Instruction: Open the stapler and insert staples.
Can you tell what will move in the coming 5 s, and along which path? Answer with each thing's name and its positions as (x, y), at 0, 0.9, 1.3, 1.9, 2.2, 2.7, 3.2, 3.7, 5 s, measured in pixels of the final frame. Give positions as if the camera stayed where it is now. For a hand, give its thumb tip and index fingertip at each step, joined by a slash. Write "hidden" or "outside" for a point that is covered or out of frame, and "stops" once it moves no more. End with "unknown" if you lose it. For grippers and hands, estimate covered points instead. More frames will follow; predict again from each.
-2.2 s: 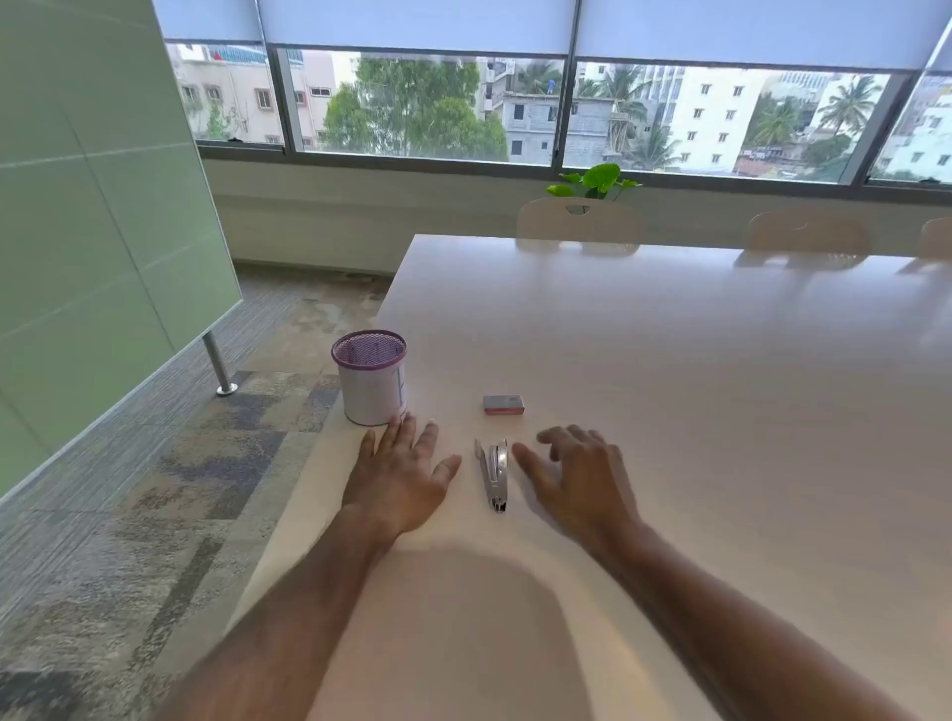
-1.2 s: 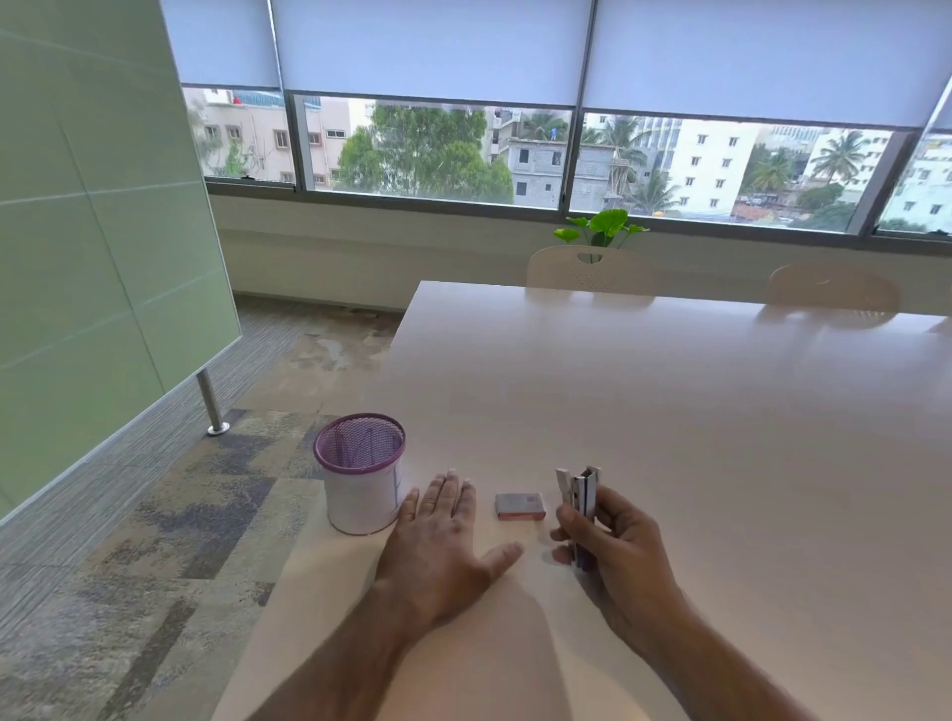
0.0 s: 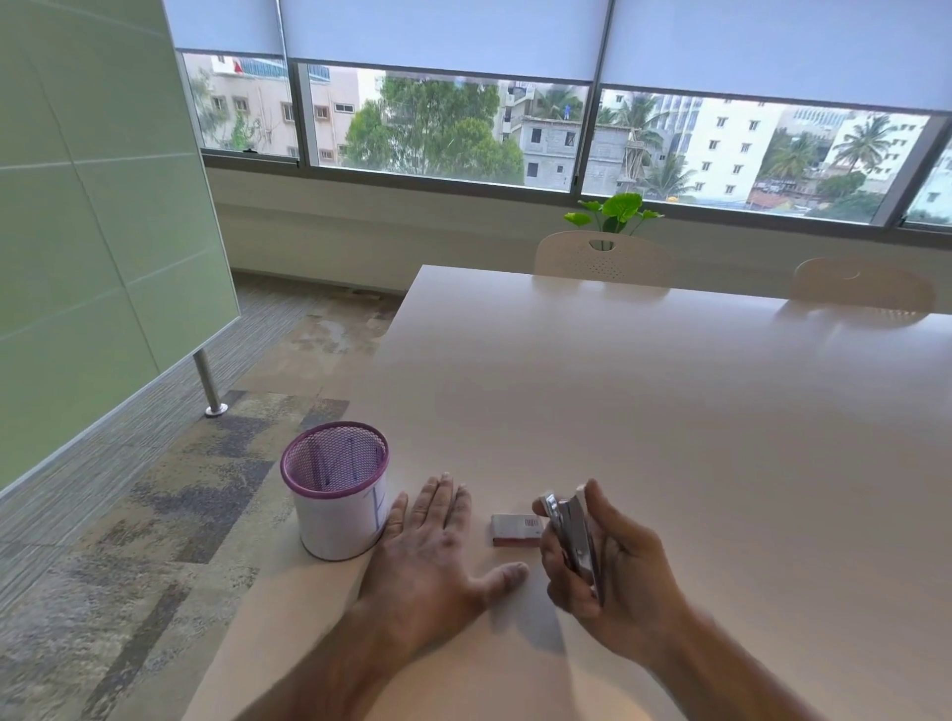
silver metal stapler: (574, 541) (579, 545) (577, 554) (577, 560) (575, 552) (564, 557) (539, 564) (541, 542) (512, 539)
left hand: (521, 559)/(463, 471) (522, 558)/(463, 471) (522, 561)/(465, 471) (524, 564)/(464, 473) (524, 562)/(464, 474) (508, 499)/(512, 475) (521, 505)/(546, 504) (524, 502)/(555, 513) (435, 467)/(479, 466)
right hand: (580, 490)/(533, 514) (586, 482)/(536, 511) (577, 487)/(539, 523) (577, 492)/(540, 529) (581, 487)/(528, 509) (534, 531)/(520, 504) (531, 531)/(534, 514) (534, 537)/(527, 539) (570, 504)/(566, 502)

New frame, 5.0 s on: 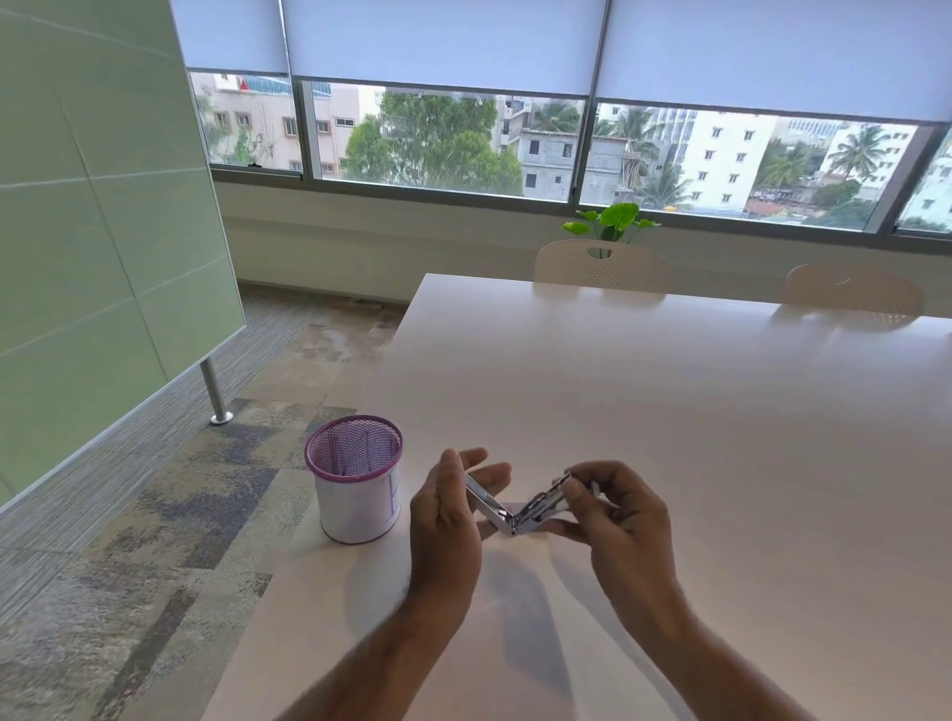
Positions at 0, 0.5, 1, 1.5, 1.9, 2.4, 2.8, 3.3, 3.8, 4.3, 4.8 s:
silver metal stapler: (518, 519) (544, 512) (559, 532) (586, 574) (586, 596) (587, 600) (590, 602) (588, 605) (585, 592) (578, 579) (586, 598)
left hand: (446, 454)/(486, 454) (477, 481)/(503, 484) (552, 550)/(544, 510) (532, 534)/(523, 487) (529, 565)/(534, 530) (527, 570)/(536, 539) (525, 574)/(532, 543) (521, 576)/(529, 546) (514, 575)/(522, 543) (505, 561)/(513, 534) (511, 578)/(521, 546)
right hand: (570, 487)/(566, 484) (610, 472)/(620, 449) (584, 481)/(569, 484) (544, 503)/(525, 526) (522, 536)/(519, 569) (529, 550)/(525, 585) (534, 559)/(526, 587) (549, 581)/(523, 593) (567, 572)/(540, 541) (572, 556)/(552, 564) (519, 553)/(567, 538)

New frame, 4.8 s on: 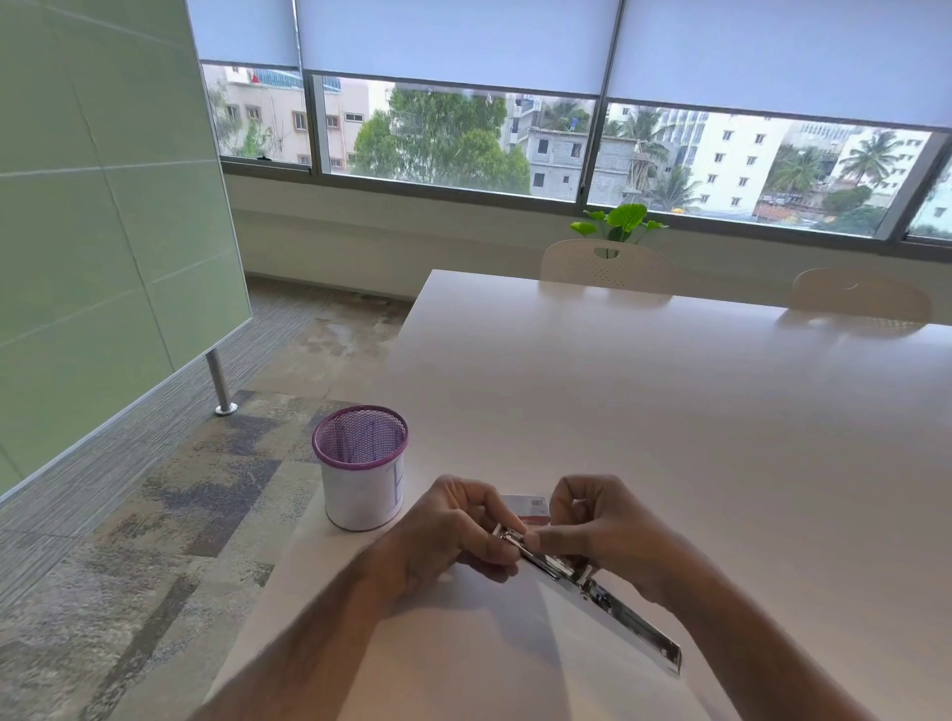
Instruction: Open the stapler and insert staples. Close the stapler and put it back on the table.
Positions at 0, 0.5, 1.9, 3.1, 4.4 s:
silver metal stapler: (586, 589) (586, 592) (579, 531) (553, 525) (558, 587)
small leftover piece of staples: hidden hidden hidden (494, 560) (473, 542)
left hand: (512, 567)/(523, 536) (514, 565)/(524, 538) (493, 471)/(509, 460) (449, 475)/(507, 458) (414, 458)/(475, 441)
right hand: (521, 543)/(568, 529) (533, 557)/(557, 537) (562, 522)/(550, 513) (531, 515)/(522, 494) (551, 604)/(537, 578)

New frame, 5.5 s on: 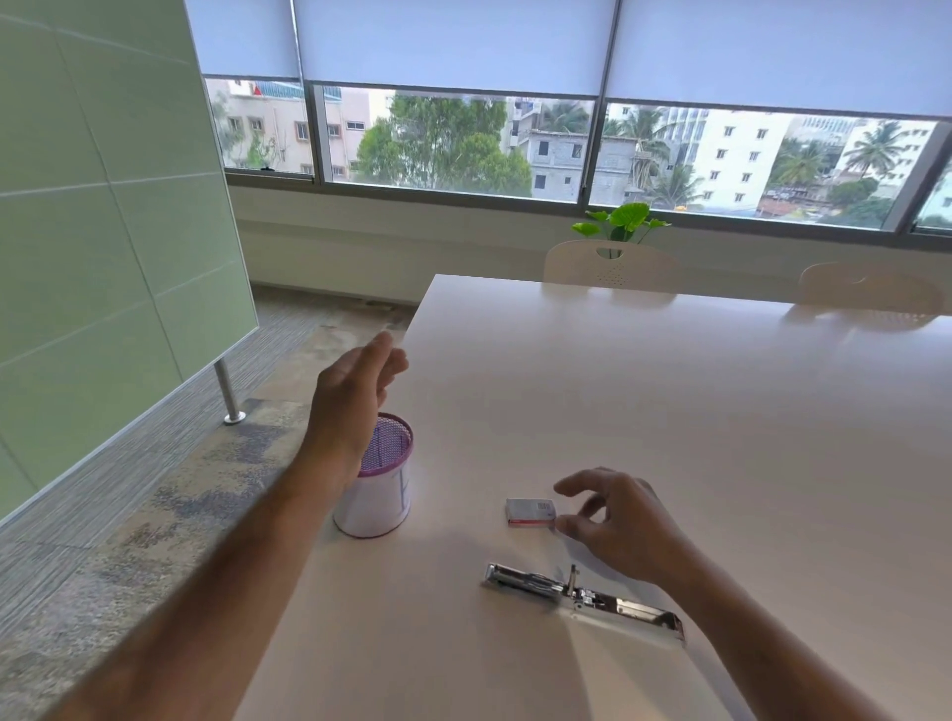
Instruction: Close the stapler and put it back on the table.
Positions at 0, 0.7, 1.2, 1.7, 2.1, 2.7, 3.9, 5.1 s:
left hand: (385, 334)/(409, 351) (539, 522)/(532, 474) (550, 528)/(539, 479) (546, 526)/(542, 490) (540, 530)/(539, 494) stops
right hand: (554, 523)/(552, 493) (551, 526)/(540, 487) (549, 525)/(537, 488) (552, 529)/(542, 499) (561, 527)/(549, 501) (563, 511)/(577, 527) (559, 507)/(595, 524) (591, 489)/(584, 483)

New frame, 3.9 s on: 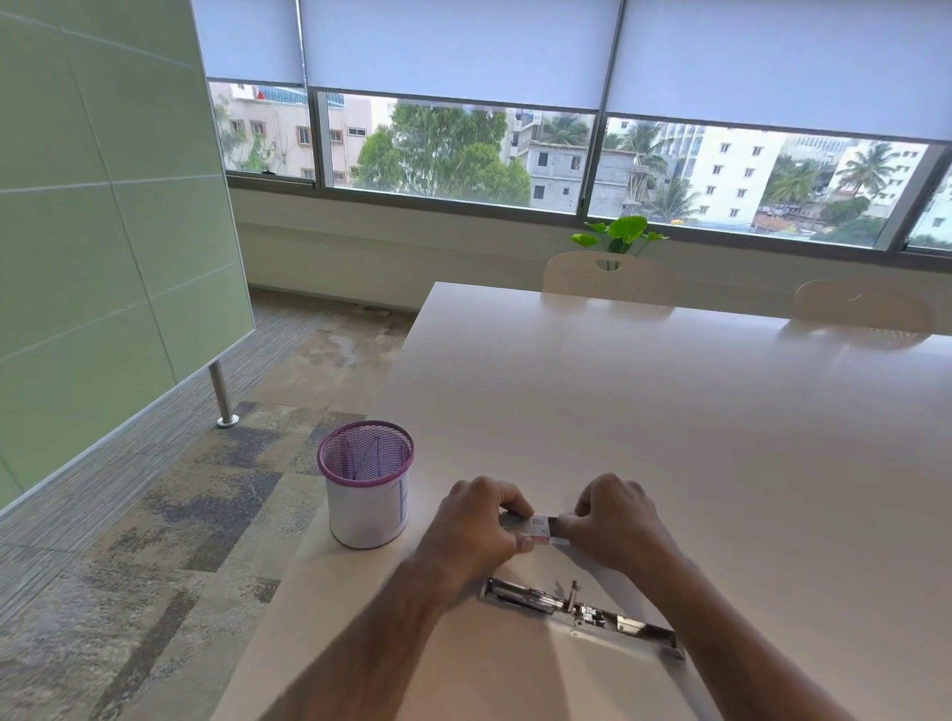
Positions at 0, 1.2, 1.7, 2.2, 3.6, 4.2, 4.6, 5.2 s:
silver metal stapler: (579, 612) (579, 612) (579, 612) (579, 612) (579, 612) (570, 601) (596, 545) (580, 527)
strip of staples: hidden (591, 503) (612, 502) hidden hidden hidden hidden hidden
left hand: (536, 543)/(535, 507) (538, 544)/(535, 509) (537, 544)/(536, 510) (538, 545)/(535, 507) (538, 542)/(532, 503) (515, 453)/(532, 472) (546, 561)/(561, 517) (554, 530)/(552, 510)
right hand: (559, 521)/(596, 539) (592, 503)/(585, 497) (622, 514)/(620, 499) (577, 550)/(574, 526) (549, 513)/(555, 513) (563, 615)/(557, 598) (595, 567)/(588, 546) (642, 527)/(616, 513)

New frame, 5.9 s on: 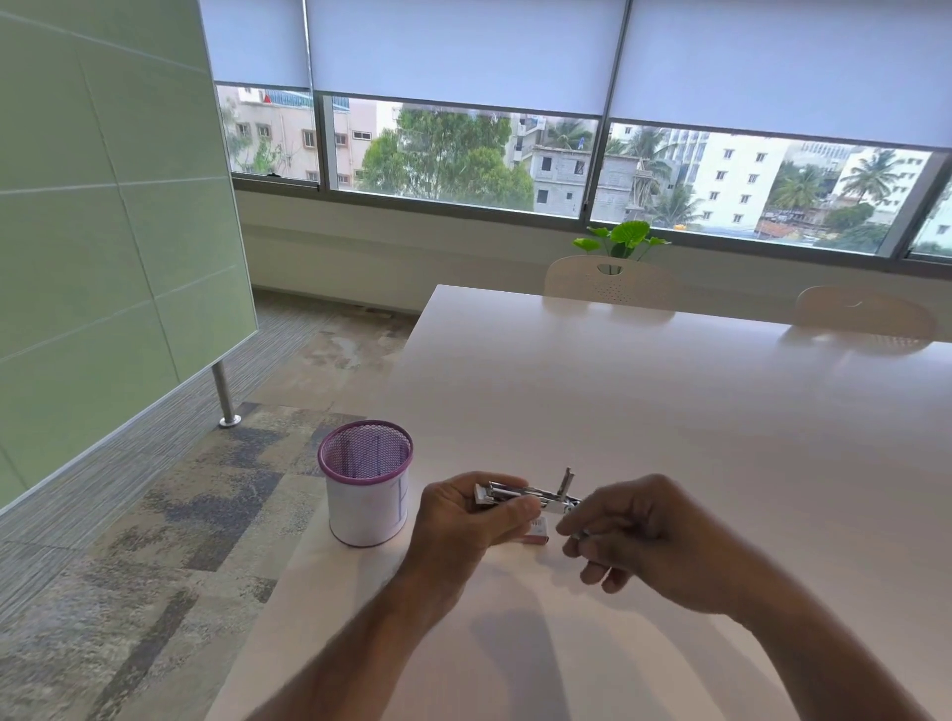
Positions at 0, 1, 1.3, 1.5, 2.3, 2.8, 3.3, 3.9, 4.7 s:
silver metal stapler: (565, 504) (581, 519) (573, 519) (571, 518) (571, 516) (576, 515) (579, 524) (571, 519) (581, 524)
strip of staples: (576, 537) (554, 517) (548, 511) (543, 511) (537, 512) (527, 513) stops
left hand: (535, 507)/(531, 490) (555, 528)/(548, 502) (552, 526)/(555, 504) (557, 529)/(559, 506) (563, 531)/(559, 507) (558, 536)/(551, 507) (552, 534)/(559, 527) (555, 533)/(549, 508) (548, 530)/(540, 511)
right hand: (584, 546)/(564, 543) (585, 480)/(573, 457) (568, 504)/(552, 463) (564, 513)/(550, 472) (563, 526)/(549, 484) (589, 531)/(588, 517) (594, 536)/(576, 514) (574, 516)/(572, 513) (609, 563)/(601, 541)

